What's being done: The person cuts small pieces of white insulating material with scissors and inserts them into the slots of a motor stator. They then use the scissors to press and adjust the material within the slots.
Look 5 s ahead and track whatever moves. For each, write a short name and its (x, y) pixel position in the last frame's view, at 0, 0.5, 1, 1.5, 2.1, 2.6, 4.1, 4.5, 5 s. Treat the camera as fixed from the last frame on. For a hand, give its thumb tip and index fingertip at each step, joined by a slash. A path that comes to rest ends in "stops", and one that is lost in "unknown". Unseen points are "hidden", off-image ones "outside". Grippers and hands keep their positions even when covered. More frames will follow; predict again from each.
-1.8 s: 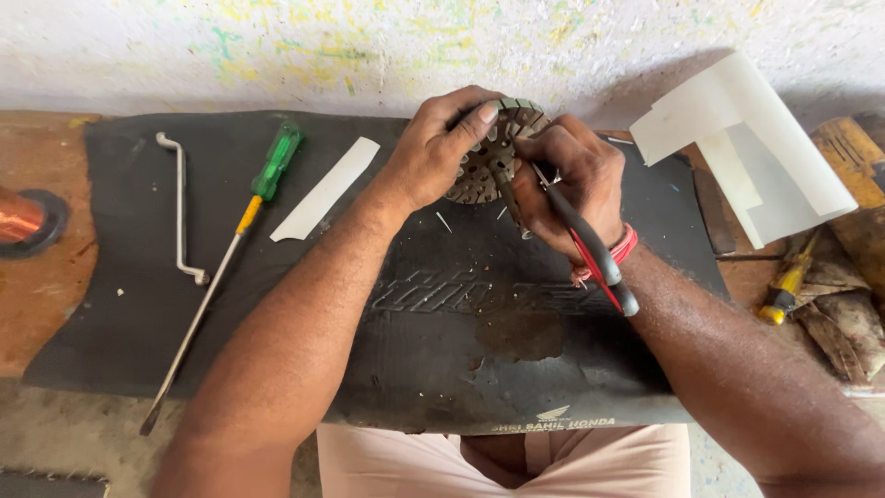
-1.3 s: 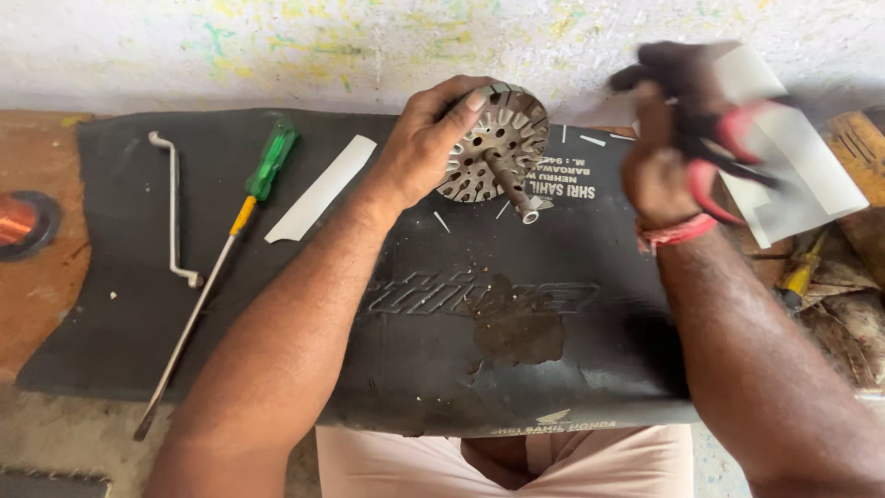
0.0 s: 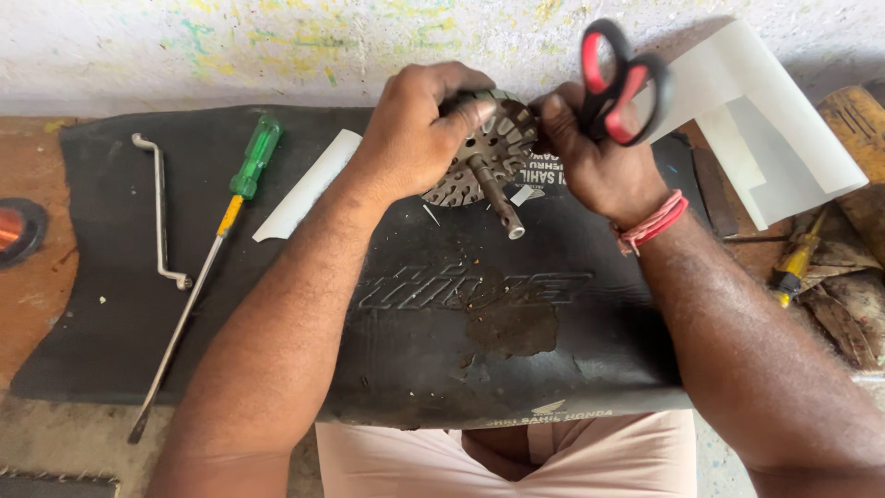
round slotted metal motor stator with shaft: (477, 152) (472, 140) (466, 143) (462, 139) (463, 148) stops
scissors with red and black handles: (606, 105) (669, 146) (606, 176) (622, 172) (547, 175) (542, 175) (574, 194) (579, 186) (564, 195)
left hand: (490, 107)/(490, 94) (467, 80)/(465, 99) (468, 86)/(471, 111) (455, 74)/(463, 93) (477, 95)/(484, 102) stops
right hand: (545, 104)/(533, 120) (605, 103)/(559, 111) (512, 145)/(516, 127) (528, 111)/(532, 100) (492, 135)/(496, 111) (492, 131)/(497, 113) (499, 156)/(511, 145) (505, 142)/(515, 140) (494, 150)/(505, 141)

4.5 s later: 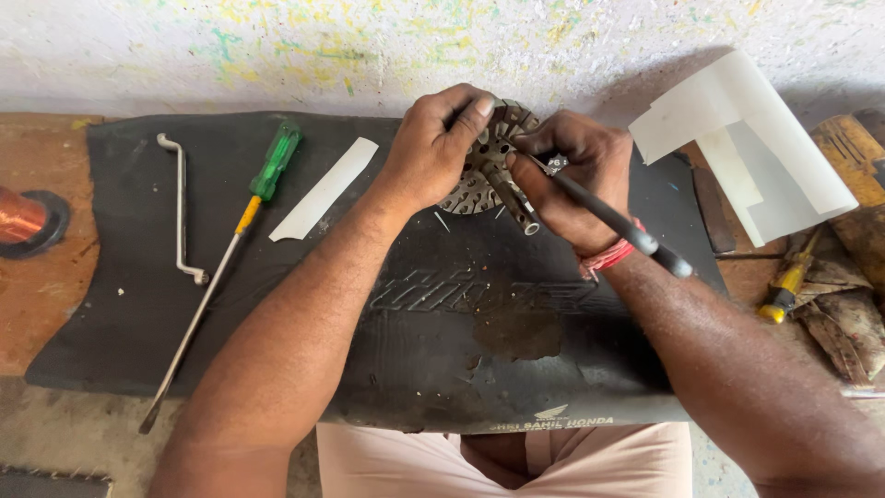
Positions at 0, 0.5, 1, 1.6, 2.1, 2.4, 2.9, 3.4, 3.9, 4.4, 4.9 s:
scissors with red and black handles: (588, 202) (573, 210) (569, 215) (556, 222) (563, 194) (526, 185) (523, 178) (573, 107) (586, 96) (696, 95) (626, 175)
left hand: (490, 104)/(496, 117) (492, 108)/(498, 119) (489, 105)/(495, 115) (489, 107)/(497, 116) (483, 108)/(497, 95) (490, 115)/(505, 94) (497, 118)/(509, 98) (495, 124)/(510, 110) (496, 114)/(506, 108) (481, 106)/(496, 91) (474, 101)/(493, 95)
right hand: (518, 159)/(528, 157) (507, 166)/(518, 158) (499, 158)/(516, 155) (495, 168)/(515, 160) (529, 138)/(548, 128) (497, 162)/(517, 133) (496, 162)/(513, 144) (547, 115)/(551, 121) (549, 113)/(551, 121) (616, 77)/(602, 85) (531, 145)/(542, 145)

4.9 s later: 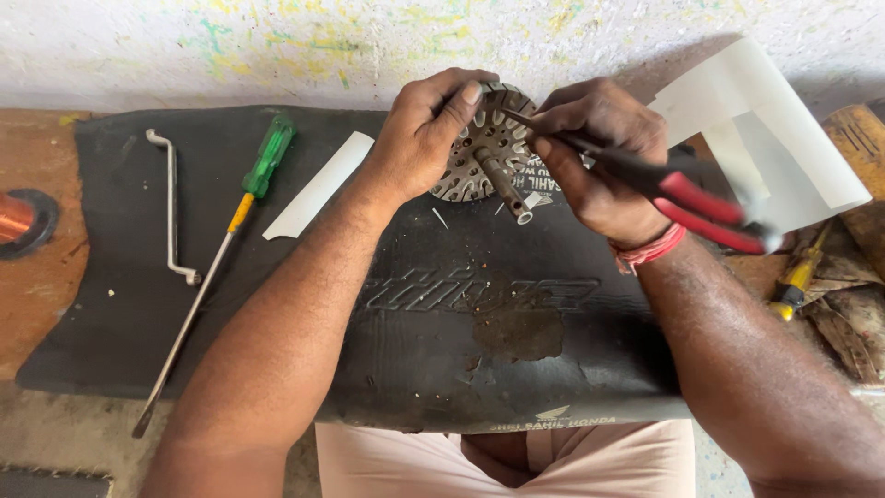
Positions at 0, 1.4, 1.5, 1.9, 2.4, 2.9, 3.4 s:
scissors with red and black handles: (636, 170) (565, 214) (563, 209) (608, 213) (603, 225) (604, 224) (577, 213)
left hand: (477, 91)/(496, 85) (486, 97)/(506, 83) (486, 96)/(506, 84) (480, 93)/(492, 107) (483, 93)/(496, 109) (481, 91)/(499, 102) (491, 99)/(504, 105)
right hand: (537, 138)/(548, 137) (515, 158)/(521, 142) (513, 157)/(522, 140) (535, 137)/(545, 138) (529, 152)/(535, 147) (526, 157)/(535, 152) (512, 155)/(524, 145)

